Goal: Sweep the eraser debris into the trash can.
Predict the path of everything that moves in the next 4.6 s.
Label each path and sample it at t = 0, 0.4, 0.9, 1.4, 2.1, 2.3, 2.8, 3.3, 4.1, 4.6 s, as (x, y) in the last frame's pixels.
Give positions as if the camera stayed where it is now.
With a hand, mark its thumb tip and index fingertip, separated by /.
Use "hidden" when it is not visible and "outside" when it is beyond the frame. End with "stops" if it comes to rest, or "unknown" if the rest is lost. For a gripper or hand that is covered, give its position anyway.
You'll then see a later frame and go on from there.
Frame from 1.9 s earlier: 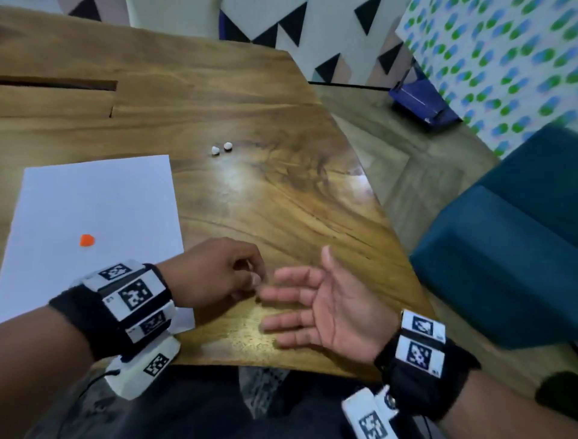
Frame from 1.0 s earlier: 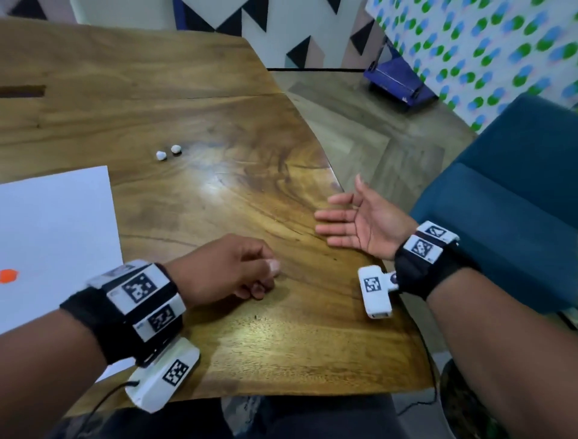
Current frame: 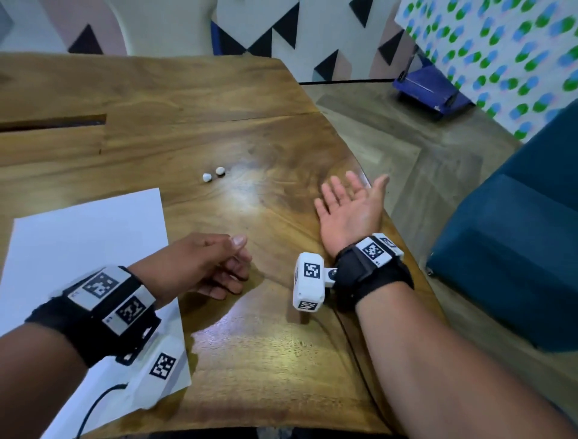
left hand: (248, 240)/(249, 259) (243, 205)/(247, 223) (305, 206)/(305, 227) (359, 203)/(355, 233) (319, 174)/(318, 172) (302, 182)/(291, 159) (344, 257)/(331, 212) (330, 192)/(308, 157) (366, 259)/(348, 249) (370, 247)/(352, 246)
right hand: (380, 174)/(338, 172) (386, 173)/(345, 179) (420, 206)/(368, 213) (438, 210)/(388, 234) (411, 172)/(395, 184) (374, 170)/(367, 154) (382, 244)/(355, 210) (336, 192)/(330, 164) (372, 256)/(354, 233) (393, 251)/(375, 228)

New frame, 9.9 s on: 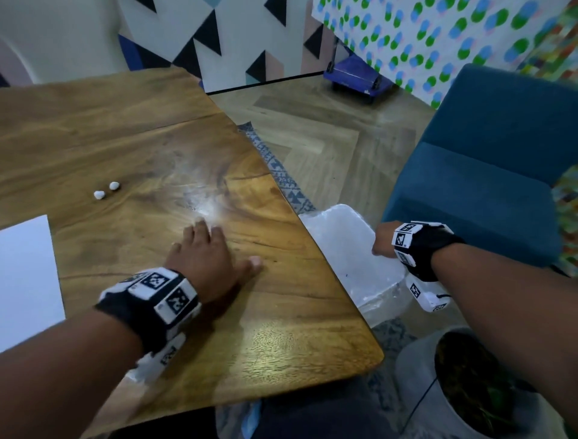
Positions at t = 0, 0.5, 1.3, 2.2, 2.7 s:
left hand: (259, 258)/(215, 223) (350, 273)/(309, 223) (311, 282)/(268, 234) (329, 250)/(293, 205) (267, 220)/(231, 193)

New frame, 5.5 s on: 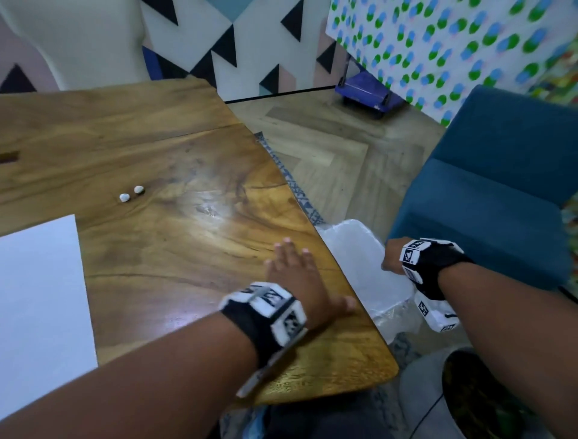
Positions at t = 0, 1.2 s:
left hand: (353, 302)/(304, 246) (335, 299)/(292, 247)

